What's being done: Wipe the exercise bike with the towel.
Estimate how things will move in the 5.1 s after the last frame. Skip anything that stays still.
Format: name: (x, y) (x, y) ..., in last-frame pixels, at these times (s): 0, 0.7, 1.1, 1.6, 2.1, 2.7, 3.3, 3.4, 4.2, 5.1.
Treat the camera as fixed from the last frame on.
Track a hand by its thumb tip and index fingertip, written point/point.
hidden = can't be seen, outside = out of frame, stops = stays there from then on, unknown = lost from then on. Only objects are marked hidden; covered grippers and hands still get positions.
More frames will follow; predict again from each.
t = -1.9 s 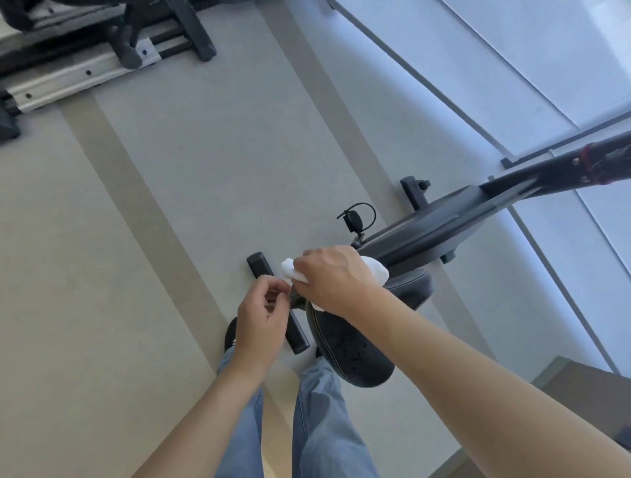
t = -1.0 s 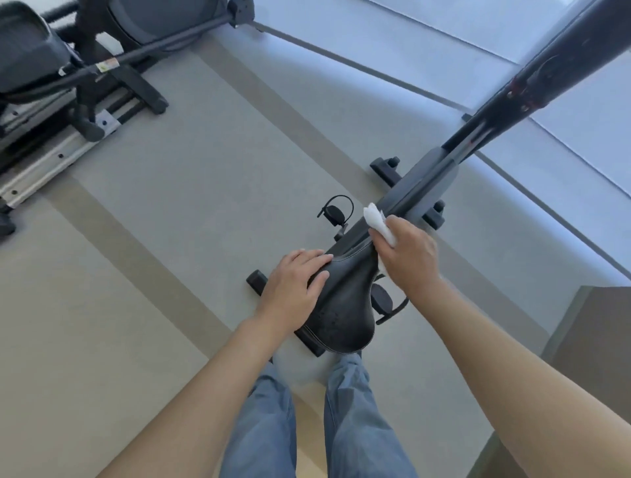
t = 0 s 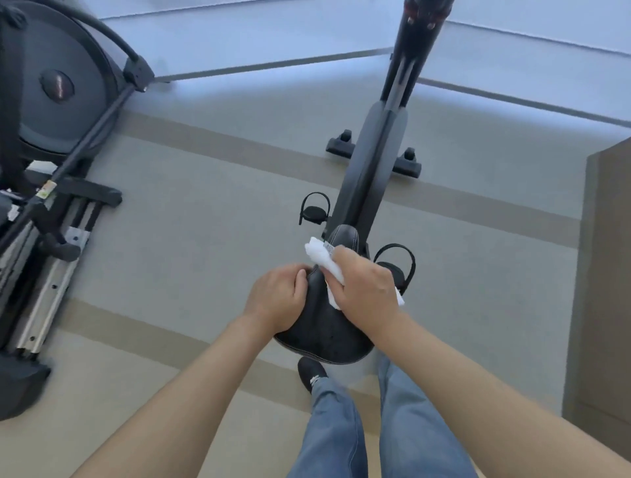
small white towel: (332, 269) (331, 279) (322, 309) (353, 258) (359, 243) (354, 271) (369, 311) (366, 299) (365, 297) (375, 311)
left hand: (299, 271)/(310, 282) (300, 274)/(313, 287) (300, 278)/(310, 280) (330, 276)/(327, 251) (334, 260)/(315, 279) stops
right hand: (328, 264)/(340, 262) (327, 275)/(329, 261) (317, 318)/(323, 311) (354, 240)/(364, 258) (364, 226)/(359, 234) (358, 256)/(363, 270) (374, 296)/(379, 310) (370, 280)/(374, 299) (370, 278)/(365, 292) (388, 296)/(378, 309)

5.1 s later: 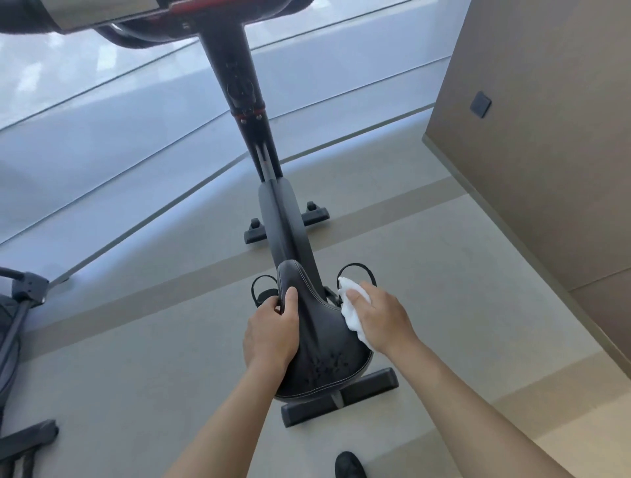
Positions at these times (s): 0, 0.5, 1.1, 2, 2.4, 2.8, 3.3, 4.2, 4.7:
small white towel: (353, 309) (359, 310) (351, 301) (365, 319) (296, 368) (351, 319) (320, 398) (331, 394) (365, 316)
left hand: (288, 287)/(289, 318) (289, 287)/(289, 321) (289, 287)/(293, 313) (286, 320)/(284, 286) (268, 341)/(278, 321) (275, 361)/(289, 333) (325, 327)/(339, 312) stops
right hand: (353, 289)/(354, 306) (363, 294)/(358, 303) (357, 286)/(363, 308) (369, 315)/(376, 312) (292, 380)/(299, 360) (358, 308)/(359, 308) (326, 385)/(325, 409) (342, 386)/(332, 401) (369, 304)/(364, 309)

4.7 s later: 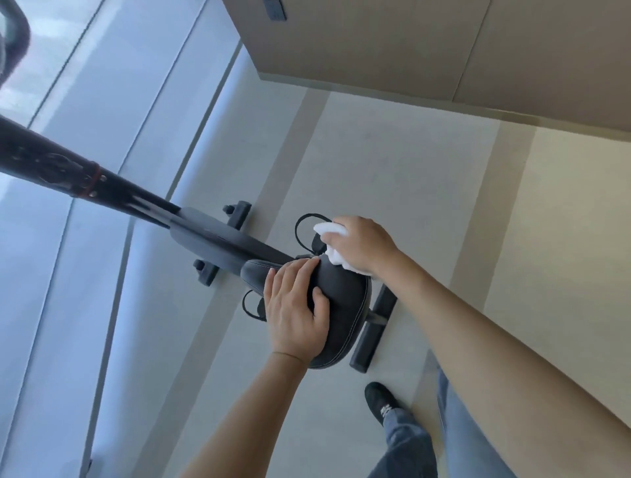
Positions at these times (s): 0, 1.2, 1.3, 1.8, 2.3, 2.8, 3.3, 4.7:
small white towel: (335, 247) (238, 271) (250, 283) (280, 285) (315, 317) (286, 330) (242, 280) (213, 275)
left hand: (317, 288)/(319, 262) (288, 327)/(282, 316) (284, 334)/(283, 318) (294, 359)/(282, 339) (340, 360)/(293, 348) (345, 354)/(295, 350) (343, 353)/(290, 349) outside
right hand: (330, 237)/(330, 243) (215, 272)/(228, 266) (235, 288)/(237, 276) (271, 290)/(263, 271) (321, 325)/(306, 310) (287, 347)/(285, 332) (222, 282)/(221, 265) (174, 253)/(213, 246)

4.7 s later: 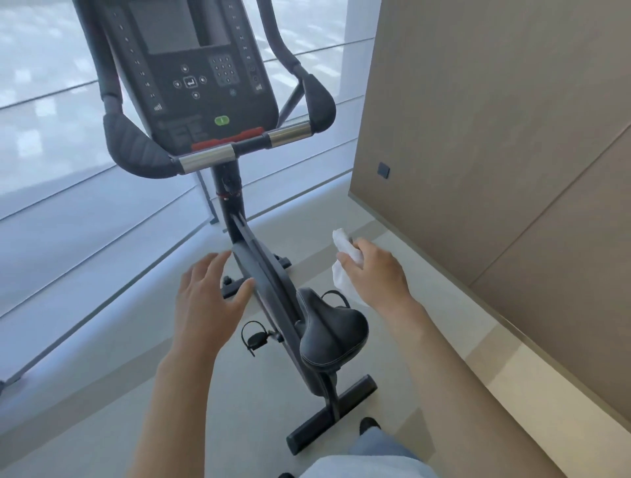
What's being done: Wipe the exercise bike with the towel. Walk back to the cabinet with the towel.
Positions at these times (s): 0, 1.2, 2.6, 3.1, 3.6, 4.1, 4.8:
small white towel: (346, 266) (320, 282) hidden hidden hidden hidden hidden
left hand: (248, 279)/(226, 250) (301, 363)/(254, 359) unknown
right hand: (343, 253)/(351, 258) (311, 274)/(319, 275) unknown

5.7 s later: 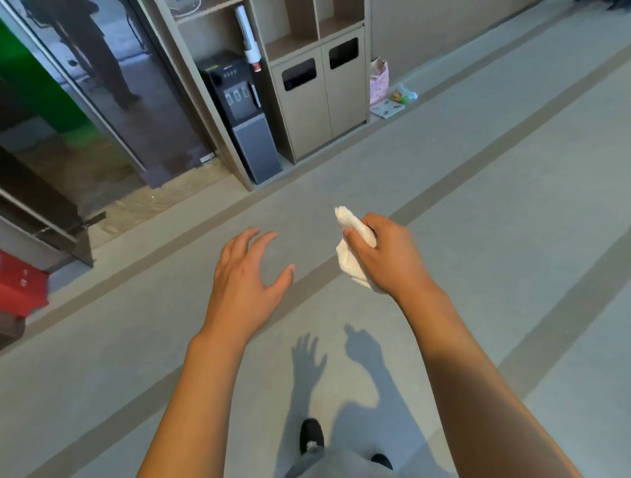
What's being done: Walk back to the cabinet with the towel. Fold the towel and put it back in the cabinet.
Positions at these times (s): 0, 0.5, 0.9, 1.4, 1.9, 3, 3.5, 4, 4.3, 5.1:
small white towel: (352, 246) (357, 179) (319, 123) (306, 94) (319, 55) (287, 27) (293, 27) (311, 14) (309, 18) (293, 31)
left hand: (289, 265)/(274, 233) (306, 184)/(297, 164) (282, 127)/(274, 112) (273, 104)/(265, 92) (291, 65)/(282, 57) (265, 33)/(258, 27) (271, 32)/(266, 27) (292, 16)/(286, 14) (292, 20)/(286, 17) (278, 31)/(275, 30)
right hand: (351, 229)/(361, 246) (358, 165)/(364, 179) (319, 114)/(328, 124) (305, 86)/(313, 94) (317, 48)/(325, 54) (285, 21)/(290, 25) (292, 20)/(297, 25) (310, 9)/(315, 12) (307, 15)/(312, 17) (291, 30)/(294, 30)

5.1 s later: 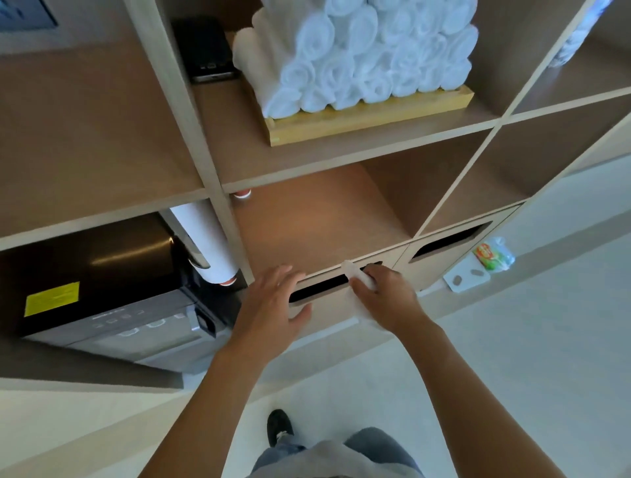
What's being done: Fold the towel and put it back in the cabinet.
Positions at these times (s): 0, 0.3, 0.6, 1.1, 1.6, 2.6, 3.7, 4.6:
small white towel: (361, 292) (359, 265) (361, 255) (334, 243) (342, 234) (352, 224) (343, 251) (338, 252)
left hand: (309, 301)/(302, 272) (322, 276)/(312, 253) (340, 266)/(325, 248) (333, 264)/(317, 249) (339, 246)/(332, 240) (339, 224)/(347, 228) (310, 255)/(309, 249) (295, 254)/(290, 255)
right hand: (356, 278)/(366, 290) (355, 252)/(363, 259) (353, 242)/(356, 246) (327, 232)/(324, 233) (349, 233)/(354, 229) (358, 216)/(359, 217) (370, 220)/(368, 218) (364, 222)/(361, 221)

